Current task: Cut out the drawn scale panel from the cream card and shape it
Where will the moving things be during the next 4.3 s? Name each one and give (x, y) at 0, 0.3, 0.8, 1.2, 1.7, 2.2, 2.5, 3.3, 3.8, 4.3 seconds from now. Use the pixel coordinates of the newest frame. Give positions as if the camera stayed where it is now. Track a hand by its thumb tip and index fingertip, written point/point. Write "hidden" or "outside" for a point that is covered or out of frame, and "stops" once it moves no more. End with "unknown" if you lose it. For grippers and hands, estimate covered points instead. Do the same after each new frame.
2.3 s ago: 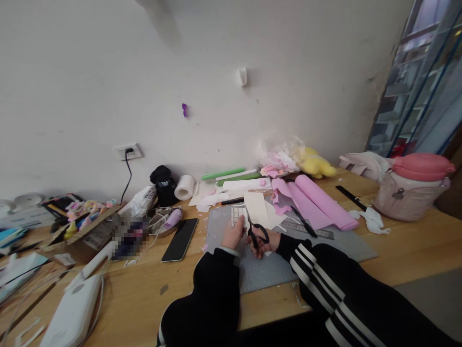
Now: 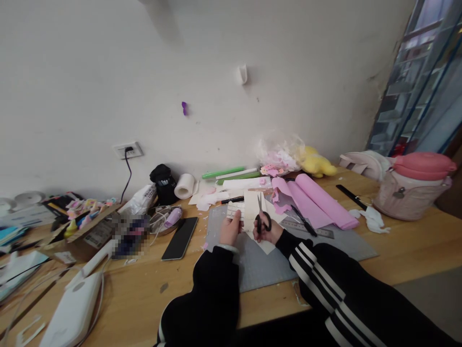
black-handled scissors: (261, 216) (257, 223) (254, 226) (254, 225) (254, 225) (253, 226) (253, 227) (251, 233) (254, 227) (254, 224)
cream card with drawn scales: (241, 214) (241, 213) (239, 214) (241, 214) (239, 214) (236, 212) (234, 210) (232, 209) (236, 211) (239, 212)
left hand: (241, 212)/(244, 215) (244, 213)/(247, 217) (243, 212)/(245, 215) (246, 214)/(248, 217) (243, 213)/(246, 217) (236, 209)/(239, 211) (233, 208)/(235, 209) (228, 207)/(230, 208) (235, 209)/(238, 211) (239, 210)/(241, 212)
right hand: (249, 217)/(246, 227) (247, 222)/(243, 234) (245, 225)/(242, 236) (245, 226)/(242, 236) (244, 228)/(243, 236) (245, 231)/(244, 239) (245, 232)/(244, 241) (245, 236)/(247, 247) (245, 230)/(245, 239) (246, 227)/(245, 237)

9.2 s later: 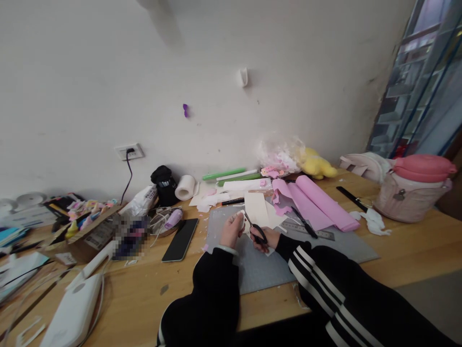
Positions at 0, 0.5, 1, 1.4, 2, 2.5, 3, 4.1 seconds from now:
left hand: (242, 212)/(246, 214) (244, 214)/(247, 215) (238, 212)/(240, 211) (233, 211)/(234, 210) stops

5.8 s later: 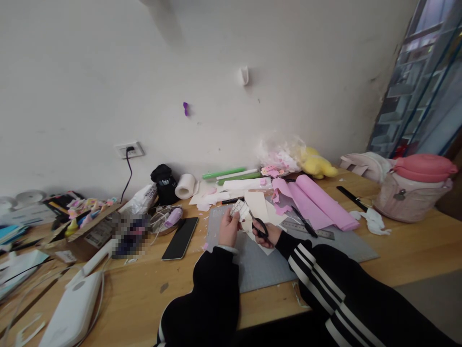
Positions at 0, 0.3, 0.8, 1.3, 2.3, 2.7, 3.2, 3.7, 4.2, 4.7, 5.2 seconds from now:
left hand: (239, 210)/(240, 209) (238, 210)/(240, 210) (236, 209)/(238, 208) (237, 209)/(238, 207) (236, 209)/(237, 208) (233, 208)/(234, 207) (242, 212)/(244, 211) (247, 215)/(248, 214) (241, 211)/(242, 210) (235, 209)/(235, 207) unknown

